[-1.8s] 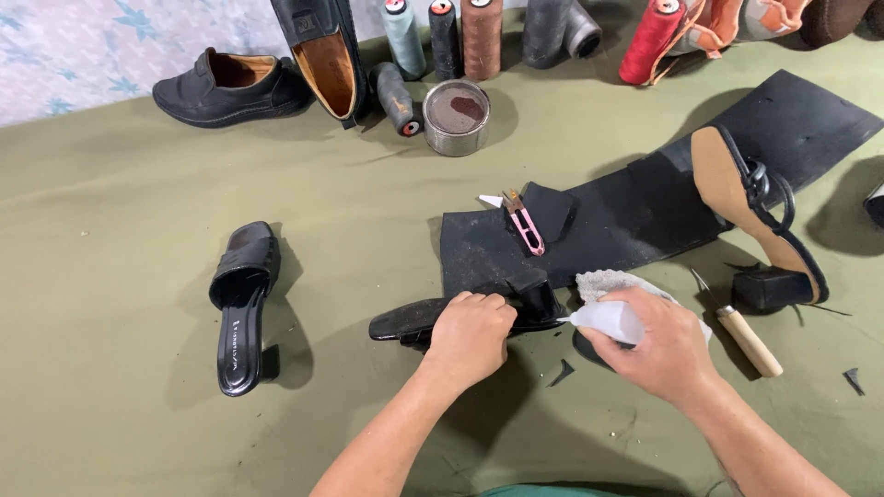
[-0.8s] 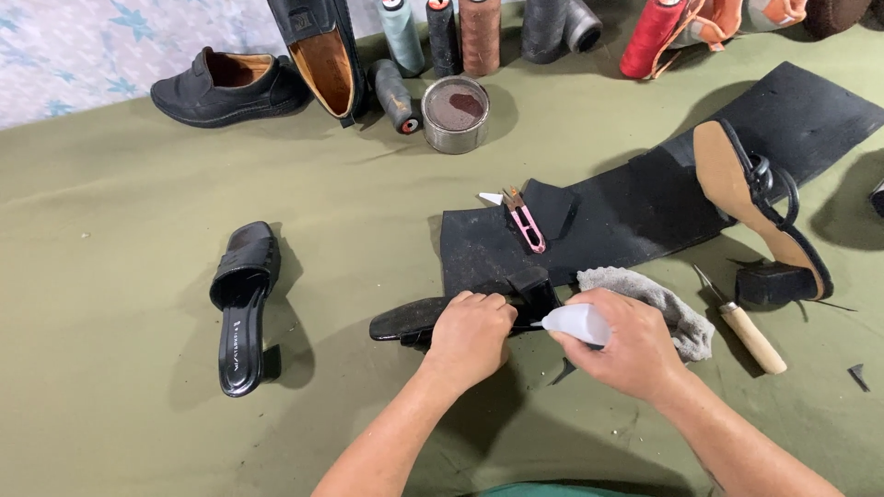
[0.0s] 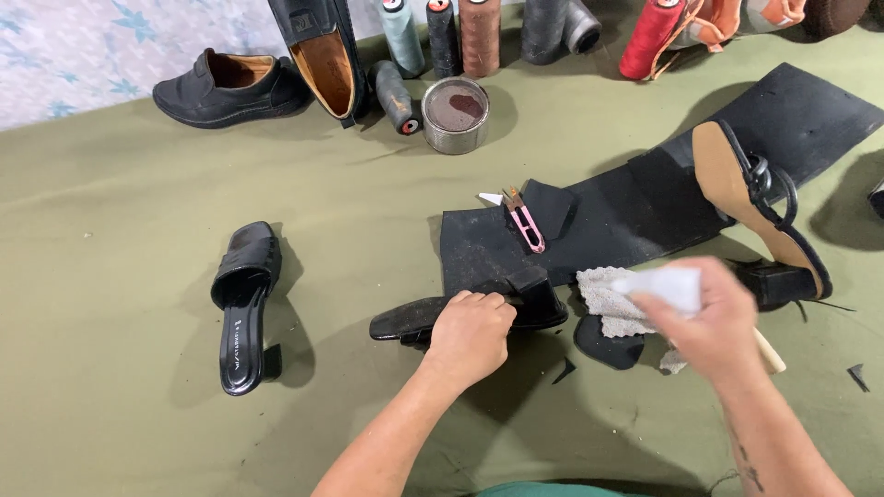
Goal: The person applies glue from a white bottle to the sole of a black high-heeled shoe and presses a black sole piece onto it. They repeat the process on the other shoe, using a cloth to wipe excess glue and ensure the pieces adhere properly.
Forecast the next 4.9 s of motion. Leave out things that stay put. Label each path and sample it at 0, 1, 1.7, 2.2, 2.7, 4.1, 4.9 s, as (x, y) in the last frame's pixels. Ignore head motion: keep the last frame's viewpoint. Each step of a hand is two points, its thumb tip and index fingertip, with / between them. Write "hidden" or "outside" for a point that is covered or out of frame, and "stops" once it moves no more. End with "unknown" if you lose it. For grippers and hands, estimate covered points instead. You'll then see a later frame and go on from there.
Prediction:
white glue bottle: (664, 289) (614, 175) (598, 133) stops
left hand: (484, 329)/(495, 334) (500, 331)/(501, 327) (496, 328)/(496, 335) (500, 328)/(498, 329) (503, 331)/(500, 327) (503, 326)/(511, 311) (503, 324)/(506, 320)
right hand: (636, 299)/(663, 277) (610, 159)/(613, 158) (573, 147)/(607, 124) (541, 336)/(537, 306) (544, 332)/(542, 322) (546, 325)/(535, 315) (543, 325)/(535, 314)

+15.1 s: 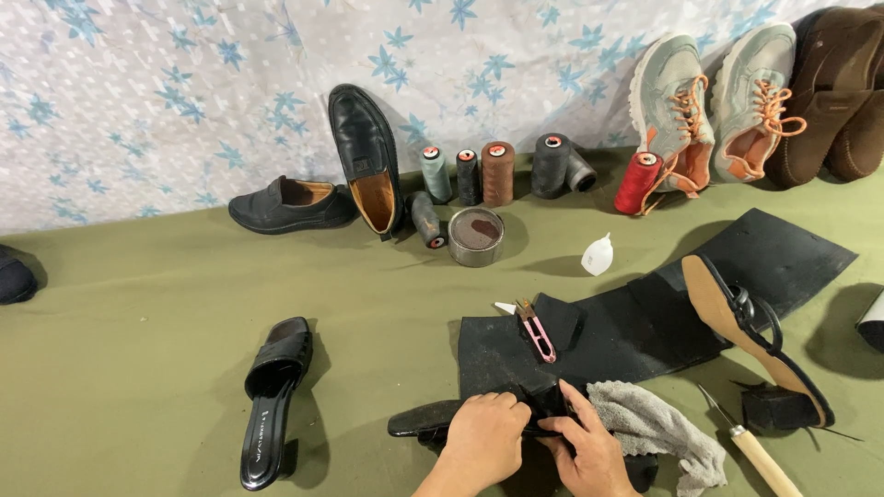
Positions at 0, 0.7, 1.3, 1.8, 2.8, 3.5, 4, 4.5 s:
black high-heeled mule: (478, 414) (479, 417) (479, 416) (480, 416) (480, 419) (480, 421) (470, 420) (463, 403)
left hand: (513, 432)/(515, 430) (514, 435)/(515, 432) (514, 438)/(513, 416) (513, 439)/(511, 431) (511, 441)/(512, 431) (513, 446)/(516, 423) (466, 422)/(472, 411) (456, 411)/(469, 383)
right hand: (557, 437)/(542, 425) (553, 437)/(544, 426) (549, 434)/(542, 427) (548, 433)/(540, 426) (541, 442)/(559, 382) (542, 442)/(556, 381) (533, 447)/(565, 376) (534, 448)/(569, 378)

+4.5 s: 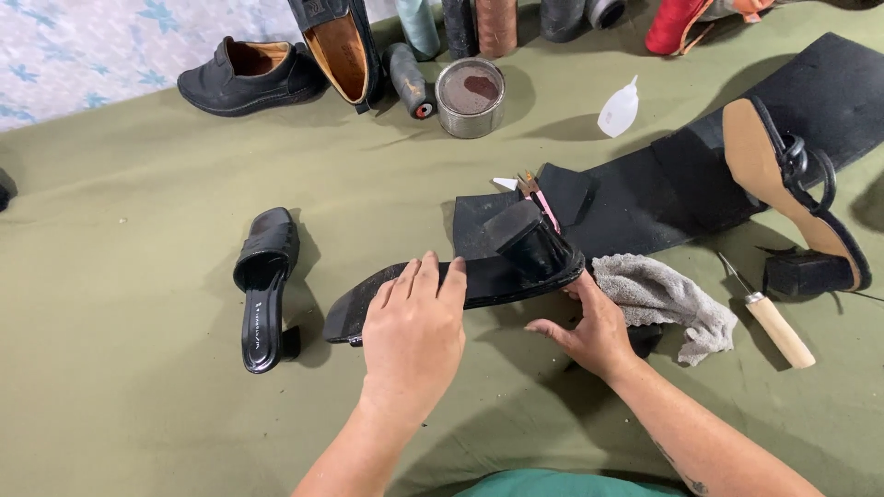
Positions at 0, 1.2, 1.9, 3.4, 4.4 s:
black high-heeled mule: (456, 286) (477, 298) (492, 286) (444, 289) (441, 290)
grey wiping cloth: (666, 298) (666, 298) (666, 298) (644, 283) (619, 282)
left hand: (445, 295)/(458, 266) (469, 299)/(492, 286) (483, 280)/(492, 271) (473, 285)/(472, 273) (473, 285)/(474, 272)
right hand: (532, 324)/(573, 255) (582, 312)/(617, 257) (569, 317)/(599, 258) (555, 269)/(551, 256) (523, 274)/(524, 270)

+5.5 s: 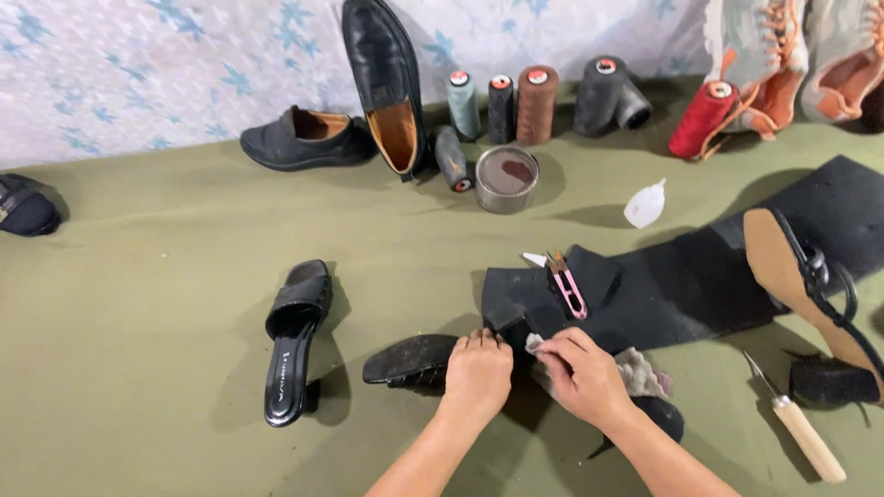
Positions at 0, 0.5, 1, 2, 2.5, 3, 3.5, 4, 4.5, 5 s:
black high-heeled mule: (463, 356) (464, 355) (461, 354) (465, 357) (486, 368) (483, 374) (485, 370) (479, 367) (477, 358) (467, 378)
grey wiping cloth: (622, 371) (589, 377) (620, 377) (594, 379) (606, 379) stops
left hand: (494, 358)/(497, 341) (495, 358)/(498, 340) (496, 353)/(498, 341) (495, 370)/(493, 359) (497, 397)/(503, 362) (447, 399)/(438, 340) (504, 410)/(503, 360) (533, 400)/(538, 383) (533, 388)/(548, 371) (508, 376)/(543, 357)
right hand: (543, 355)/(539, 350) (559, 347)/(558, 345) (542, 351)/(539, 348) (560, 386)/(570, 351) (565, 399)/(572, 386) (565, 404)/(573, 396) (564, 402)/(573, 393) (565, 399)/(570, 398) (588, 367)/(592, 353) (623, 210)/(656, 194)

